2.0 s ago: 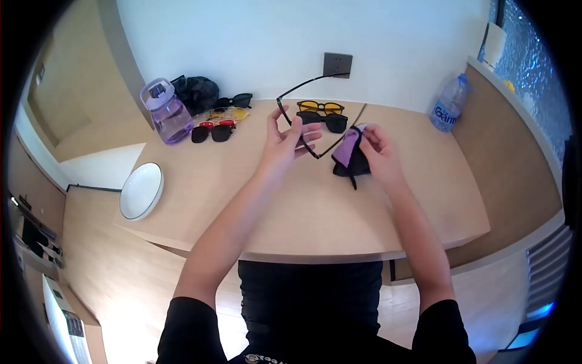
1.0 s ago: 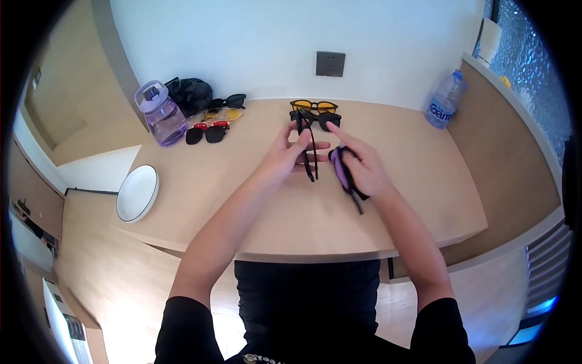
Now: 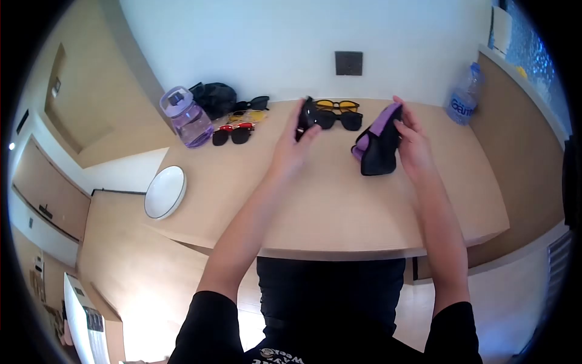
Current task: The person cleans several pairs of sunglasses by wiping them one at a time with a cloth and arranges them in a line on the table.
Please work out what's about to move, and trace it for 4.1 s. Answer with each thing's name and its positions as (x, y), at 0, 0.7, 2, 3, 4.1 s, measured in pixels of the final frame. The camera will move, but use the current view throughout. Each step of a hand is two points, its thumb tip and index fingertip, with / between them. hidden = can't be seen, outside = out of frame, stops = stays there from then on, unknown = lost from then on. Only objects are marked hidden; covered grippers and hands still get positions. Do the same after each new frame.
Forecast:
purple and black cleaning cloth: (379, 141) (393, 162) (394, 133) (372, 141) (356, 159)
black sunglasses with black arms: (306, 117) (336, 143) (337, 127) stops
black sunglasses with gold arms: (231, 136) (231, 136) (231, 136) (282, 101) (331, 136)
left hand: (317, 127)/(302, 102) (345, 155)/(337, 120) (273, 131)/(272, 115) (287, 103)/(291, 97) (328, 143)/(335, 133)
right hand: (397, 121)/(395, 98) (399, 118)/(388, 108) (412, 120)/(401, 115) (384, 117)/(375, 112) (368, 140)/(361, 131)

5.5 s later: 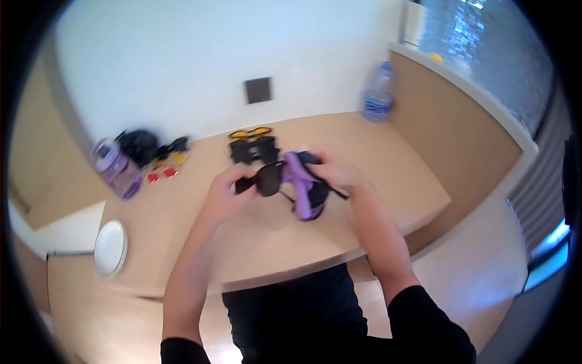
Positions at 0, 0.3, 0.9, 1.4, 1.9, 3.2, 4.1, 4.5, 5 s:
purple and black cleaning cloth: (306, 186) (303, 169) (267, 189) (277, 180) (271, 180) (272, 186) (289, 179) (284, 171) (281, 174)
black sunglasses with gold arms: (262, 179) (234, 164) (251, 165) (259, 162) (253, 157) (233, 150) (258, 169) (262, 191) (259, 179)
left hand: (256, 188)/(254, 179) (239, 172)/(238, 166) (253, 176)/(249, 166) (255, 173)/(258, 170) (261, 177)/(263, 175) (235, 158)/(238, 159) (217, 155)/(257, 154) (259, 174)/(279, 177) (270, 173)/(258, 154)
right hand: (300, 170)/(287, 164) (304, 146)/(294, 145) (275, 162)/(269, 152) (283, 157)/(279, 146) (274, 168)/(269, 150) (275, 164)/(268, 165) (291, 154)/(287, 142) (292, 162)/(283, 145) (290, 150)/(280, 148)

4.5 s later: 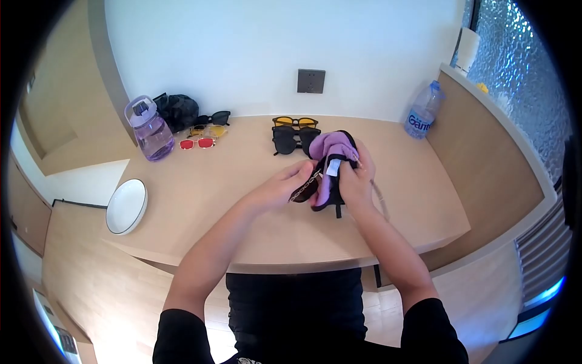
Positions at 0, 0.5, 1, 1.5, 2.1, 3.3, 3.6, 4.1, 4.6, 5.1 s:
purple and black cleaning cloth: (331, 165) (325, 167) (318, 171) (308, 175) (309, 179) (320, 169) (324, 158) (325, 182) (318, 180) (328, 184)
black sunglasses with gold arms: (311, 179) (309, 167) (314, 156) (295, 141) (255, 128) (281, 132) (288, 147) (295, 150) (287, 142) (284, 138)
left hand: (309, 162)/(324, 169) (319, 163)/(309, 143) (307, 154)/(306, 156) (282, 135)/(300, 143) (256, 127)/(269, 128) (285, 145)/(278, 140) (287, 147)/(285, 148) (295, 156)/(291, 157) (284, 143)/(283, 147) (284, 143)/(283, 147)
right hand: (340, 158)/(336, 140) (339, 146)/(329, 142) (335, 148)/(324, 146) (322, 154)/(315, 150) (318, 160)/(308, 156) (326, 154)/(327, 144) (337, 141)/(327, 134) (331, 149)/(320, 148) (325, 156)/(318, 151) (329, 155)/(322, 157)

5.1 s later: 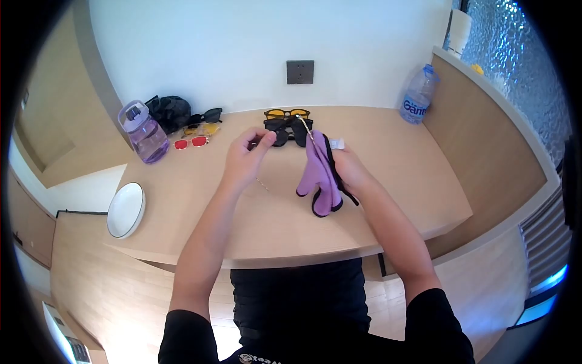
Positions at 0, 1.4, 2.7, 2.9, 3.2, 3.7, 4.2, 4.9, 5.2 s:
purple and black cleaning cloth: (321, 174) (304, 167) (306, 163) (316, 159) (313, 156) (298, 159) (304, 178) (317, 149) (308, 164)
black sunglasses with gold arms: (274, 130) (255, 115) (283, 131) (283, 131) (278, 130) (264, 124) (292, 136) (286, 137) (302, 154)
left hand: (274, 136)/(273, 139) (250, 121)/(259, 116) (288, 141)/(285, 135) (292, 143)/(287, 133) (292, 144)/(283, 129) (289, 146)/(269, 121) (300, 156)/(292, 141) (288, 141)/(293, 136) (294, 148)/(303, 154)
right hand: (320, 144)/(313, 147) (311, 151)/(299, 151) (311, 144)/(306, 135) (324, 136)/(317, 132) (326, 131)/(318, 128) (303, 145)/(298, 137) (307, 148)/(301, 141) (329, 131)/(325, 127) (306, 151)/(309, 132)

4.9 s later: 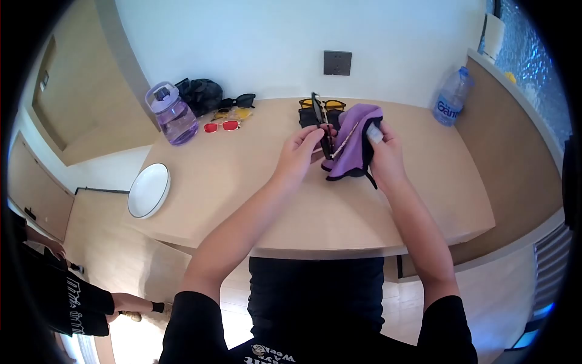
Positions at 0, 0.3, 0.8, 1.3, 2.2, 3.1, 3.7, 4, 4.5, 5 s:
purple and black cleaning cloth: (354, 142) (343, 156) (364, 147) (346, 157) (362, 173) (390, 123) (377, 136) (372, 134) (352, 150) (348, 160)
black sunglasses with gold arms: (323, 126) (323, 144) (301, 141) (302, 144) (317, 163) (298, 150) (307, 139) stops
red-lens sunglasses: (221, 126) (221, 126) (221, 126) (221, 126) (221, 126) (221, 126) (224, 128) (221, 94) (314, 132) (300, 127)
left hand: (325, 131)/(329, 126) (330, 138)/(338, 145) (319, 129)/(333, 139) (325, 131)/(331, 133) (322, 170)/(332, 144) (313, 146)/(308, 129) (219, 129)/(219, 122) (222, 101)/(224, 101) (316, 126)/(318, 129) (302, 121)/(304, 125)
right hand: (367, 124)/(363, 120) (342, 143)/(346, 124) (368, 132)/(376, 111) (347, 140)/(346, 124) (356, 145)/(347, 141) (421, 117)/(406, 111) (412, 123)/(395, 116) (397, 123)/(379, 117) (365, 124)/(359, 114) (356, 141)/(348, 123)

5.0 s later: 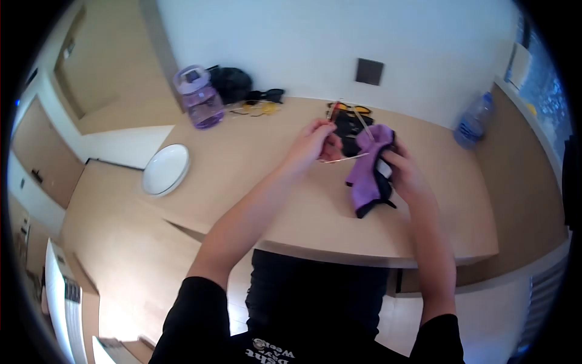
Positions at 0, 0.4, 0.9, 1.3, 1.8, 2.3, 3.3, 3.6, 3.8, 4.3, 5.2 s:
purple and black cleaning cloth: (372, 168) (368, 177) (372, 162) (375, 148) (367, 156) (380, 156) (354, 182) (373, 167) (376, 161) (380, 158) (376, 169)
red-lens sunglasses: (329, 129) (321, 139) (317, 126) (337, 137) (344, 170) (353, 149) (359, 143) (370, 145) (363, 146) (361, 147) (350, 143)
left hand: (332, 125)/(334, 129) (324, 123)/(327, 124) (320, 121)/(323, 121) (342, 135)/(346, 136) (354, 156)/(356, 170) (354, 148)/(350, 160) (353, 141)/(359, 128) (363, 153)/(376, 135) (359, 149)/(369, 134) (354, 150)/(365, 138) (343, 139)/(348, 136)
right hand: (383, 151)/(376, 133) (381, 163)/(371, 139) (394, 152)/(387, 131) (372, 152)/(383, 124) (375, 157)/(374, 142) (389, 140)/(387, 133) (365, 156)/(364, 141) (385, 146)/(381, 136) (388, 141)/(380, 134) (396, 134)/(376, 132) (392, 138)/(370, 135)

